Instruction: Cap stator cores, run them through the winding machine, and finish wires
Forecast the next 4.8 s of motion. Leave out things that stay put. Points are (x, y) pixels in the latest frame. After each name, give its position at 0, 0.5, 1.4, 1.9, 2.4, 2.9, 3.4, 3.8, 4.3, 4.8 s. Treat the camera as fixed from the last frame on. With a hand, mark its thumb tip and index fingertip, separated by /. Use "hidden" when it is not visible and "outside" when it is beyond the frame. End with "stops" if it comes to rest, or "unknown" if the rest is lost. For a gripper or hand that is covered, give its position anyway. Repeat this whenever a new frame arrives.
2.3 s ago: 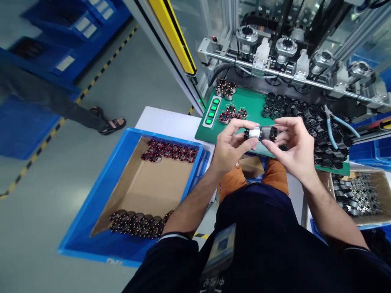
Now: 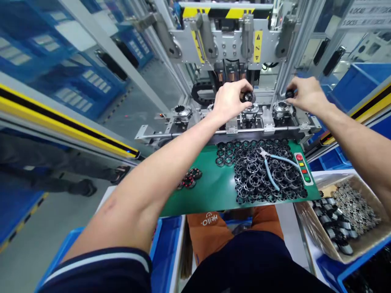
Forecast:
black-capped steel stator core: (247, 97) (249, 106) (250, 108) (250, 108) (250, 108) (250, 108) (250, 108) (250, 108) hidden hidden
black-capped steel stator core: (291, 94) (284, 103) (279, 111) (279, 109) (283, 109) (283, 109) (283, 109) (283, 109) hidden hidden
red-wire wound stator: (181, 184) (181, 184) (181, 184) (181, 184) (181, 184) (181, 184) (181, 184) (148, 200) (243, 268) (243, 262)
left hand: (247, 109)/(250, 94) (248, 113)/(246, 101) (233, 115)/(225, 93) (186, 119)/(187, 110) (227, 119)/(224, 106) (165, 155)/(167, 148) (185, 188)/(180, 182) (165, 195)/(155, 195) (248, 275)/(237, 255) (236, 270)/(238, 274)
right hand: (281, 98)/(287, 93) (274, 97)/(284, 96) (282, 118)/(277, 104) (285, 118)/(281, 106) (246, 123)/(246, 109) (281, 114)/(283, 102) (306, 178)/(312, 173) (316, 186)/(308, 174) (256, 265)/(252, 241) (243, 265)/(242, 243)

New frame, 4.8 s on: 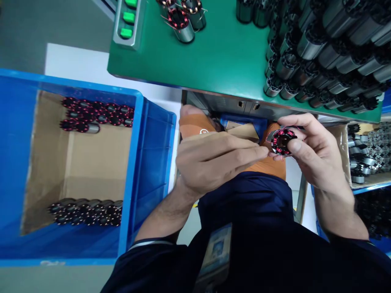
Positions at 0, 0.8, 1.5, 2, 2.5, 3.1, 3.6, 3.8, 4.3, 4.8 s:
red-wire wound stator: (282, 142) (278, 136) (273, 137) (266, 142) (262, 133) (264, 139) (265, 144) (266, 148) (267, 146) (264, 147)
left hand: (260, 155)/(270, 155) (261, 135)/(258, 141) (266, 160)/(254, 122) (276, 150)/(276, 127) (276, 137)/(271, 124) (282, 151)/(274, 127) (266, 135)/(270, 152) (274, 161)/(264, 138) (268, 154)/(276, 149) (266, 154)/(273, 149)
right hand: (284, 144)/(278, 124) (280, 137)/(276, 118) (274, 141)/(276, 118) (269, 141)/(272, 138) (274, 141)/(275, 140) (266, 139)/(265, 135) (273, 153)/(275, 151) (273, 152)/(276, 156) (285, 149)/(281, 156) (284, 158)/(292, 154)

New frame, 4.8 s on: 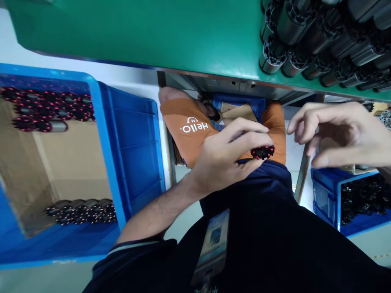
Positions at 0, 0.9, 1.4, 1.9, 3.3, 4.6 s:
red-wire wound stator: (262, 149) (270, 157) (272, 155) (219, 34) outside outside
red-wire wound stator: outside outside outside outside (272, 140) (276, 142)
left hand: (265, 154)/(273, 149) (268, 158)/(277, 150) (267, 157)/(272, 154) (236, 64)/(220, 23) (234, 144)/(257, 150) (249, 132)/(250, 132)
right hand: (288, 165)/(298, 155) (271, 169)/(296, 168) (276, 168)/(290, 171) (277, 164)/(278, 169) (256, 149)/(260, 130) (274, 142)/(272, 99)

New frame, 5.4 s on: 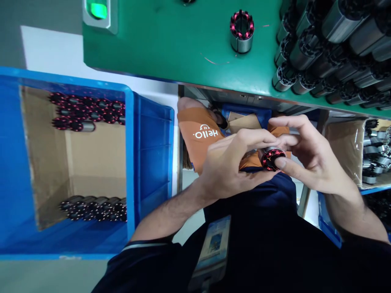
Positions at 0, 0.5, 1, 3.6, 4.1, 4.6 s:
red-wire wound stator: (272, 158) (267, 150) (271, 145) (281, 167) (287, 167) (264, 124)
left hand: (282, 180)/(282, 140) (283, 154)/(281, 140) (298, 159)/(277, 135) (281, 172)/(287, 160) (277, 171)/(295, 174) unknown
right hand: (268, 164)/(265, 124) (313, 124)/(311, 134) (285, 147)/(286, 148) (283, 173)/(306, 176) (290, 183)/(299, 181) (296, 181)/(299, 178)

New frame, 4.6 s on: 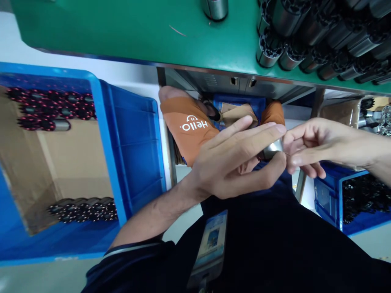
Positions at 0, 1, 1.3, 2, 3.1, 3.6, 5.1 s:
red-wire wound stator: (248, 106) (189, 11) stops
copper-wire wound stator: hidden outside (228, 40) (278, 98) (278, 118) (261, 130) (257, 134)
right hand: (284, 164)/(290, 162) (272, 174)/(275, 172) (288, 126)/(279, 111) (274, 87)/(265, 81) (278, 127)/(278, 101) (251, 141)/(260, 111) (262, 130)/(265, 126)

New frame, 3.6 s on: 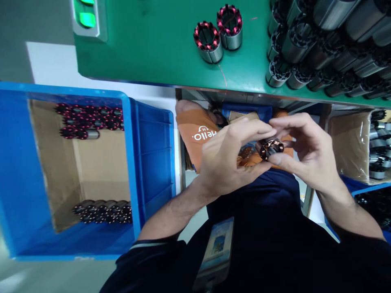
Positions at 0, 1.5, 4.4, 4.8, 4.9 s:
copper-wire wound stator: (270, 148) (266, 151) (268, 154) (271, 154) (271, 158)
left hand: (283, 170)/(281, 133) (281, 155)/(281, 139) (271, 160)/(281, 149) (278, 158)/(280, 155) (274, 162)/(283, 154)
right hand: (261, 158)/(269, 130) (272, 148)/(274, 144) (281, 158)/(308, 164) (280, 166)/(290, 167) (282, 164)/(302, 167)

